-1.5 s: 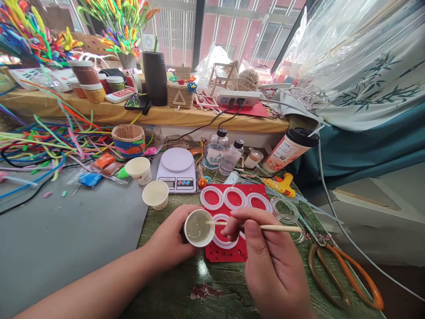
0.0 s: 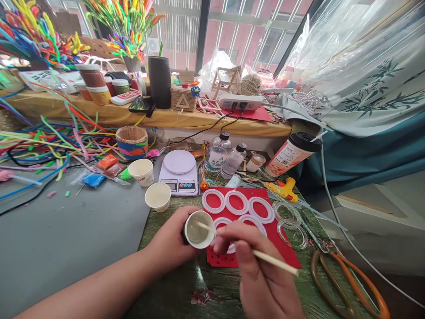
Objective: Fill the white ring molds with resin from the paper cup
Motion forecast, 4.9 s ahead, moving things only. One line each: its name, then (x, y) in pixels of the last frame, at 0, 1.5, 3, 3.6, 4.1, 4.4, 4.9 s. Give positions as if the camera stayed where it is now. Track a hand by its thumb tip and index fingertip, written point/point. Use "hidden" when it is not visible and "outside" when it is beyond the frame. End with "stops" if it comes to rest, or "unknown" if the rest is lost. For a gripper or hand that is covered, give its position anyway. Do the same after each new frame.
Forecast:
wooden stirring stick: (247, 248) (252, 249) (263, 245) (258, 247) (261, 242) (249, 244) (246, 240)
right hand: (244, 239)/(223, 231) (247, 238)/(227, 231) (258, 243)/(249, 224) (262, 240)/(249, 223) (262, 239)/(250, 219) (257, 239)/(243, 223) (263, 230)/(246, 222)

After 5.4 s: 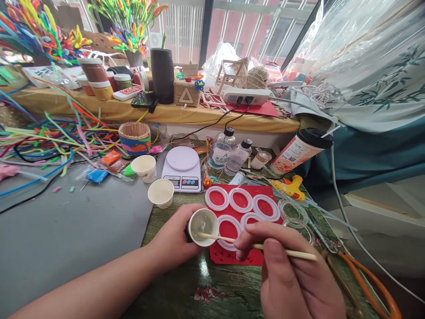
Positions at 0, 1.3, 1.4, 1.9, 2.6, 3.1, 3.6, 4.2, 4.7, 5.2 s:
wooden stirring stick: (256, 245) (270, 247) (259, 245) (262, 259) (261, 243) (258, 245) (264, 248) (263, 259) (262, 254) (259, 255)
right hand: (271, 235)/(251, 224) (276, 242)/(255, 225) (278, 239)/(256, 225) (273, 247)/(250, 232) (274, 244)/(254, 224) (273, 245)/(254, 229) (275, 247)/(256, 228) (273, 250)/(254, 231) (270, 244)/(252, 227) (268, 245)/(250, 229)

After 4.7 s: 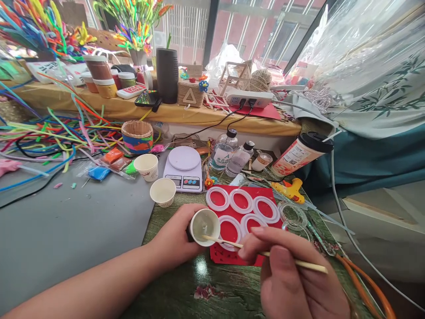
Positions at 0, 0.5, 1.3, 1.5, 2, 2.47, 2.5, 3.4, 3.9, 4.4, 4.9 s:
paper cup of resin: (205, 228) (202, 225) (198, 217) (199, 218) (199, 219) (200, 220) stops
wooden stirring stick: (265, 253) (263, 255) (253, 238) (261, 244) (258, 237) (263, 239) (261, 240) (260, 233) (263, 238) (258, 232) (262, 234)
left hand: (207, 239)/(210, 215) (205, 236)/(208, 212) (199, 224)/(203, 204) (200, 226)/(204, 205) (200, 227)/(204, 206) (199, 228)/(204, 207) stops
right hand: (273, 244)/(256, 227) (271, 245)/(254, 228) (261, 239)/(241, 227) (266, 240)/(249, 225) (263, 237)/(245, 222) (265, 235)/(250, 220) (266, 235)/(250, 220) (266, 232)/(250, 217) (267, 232)/(252, 218) (268, 229)/(253, 215) (266, 228)/(250, 214)

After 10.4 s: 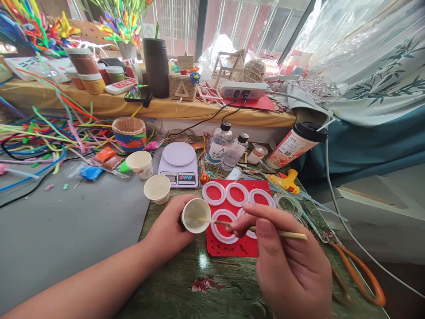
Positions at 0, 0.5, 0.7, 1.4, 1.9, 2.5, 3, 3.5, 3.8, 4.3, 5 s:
wooden stirring stick: (253, 229) (251, 234) (255, 233) (255, 239) (258, 229) (257, 225) (254, 226) (257, 229) (255, 236) (256, 239) (259, 231)
right hand: (259, 223)/(249, 207) (251, 226)/(245, 210) (253, 225)/(246, 211) (249, 229)/(243, 213) (255, 224)/(249, 209) (261, 221)/(251, 206) (255, 226)/(247, 209) (252, 227)/(245, 212) (253, 232)/(244, 216) (261, 231)/(252, 215) (260, 228)/(248, 215)

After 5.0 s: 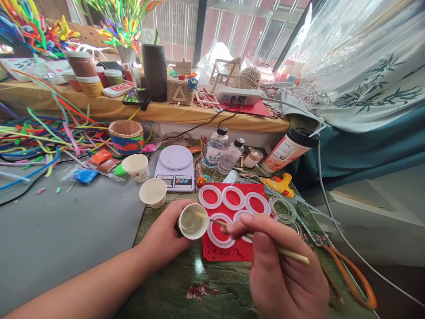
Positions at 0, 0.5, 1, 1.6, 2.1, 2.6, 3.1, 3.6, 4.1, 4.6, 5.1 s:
wooden stirring stick: (252, 237) (252, 233) (251, 243) (248, 236) (250, 230) (248, 232) (252, 237) (252, 237) (247, 241) (249, 245) (250, 240)
right hand: (253, 234)/(241, 220) (251, 232)/(242, 216) (246, 237)/(238, 221) (249, 233)/(238, 217) (253, 227)/(239, 213) (249, 232)/(237, 216) (249, 232)/(236, 217) (257, 226)/(243, 212) (251, 229)/(237, 216) (249, 236)/(237, 221) (253, 232)/(239, 218)

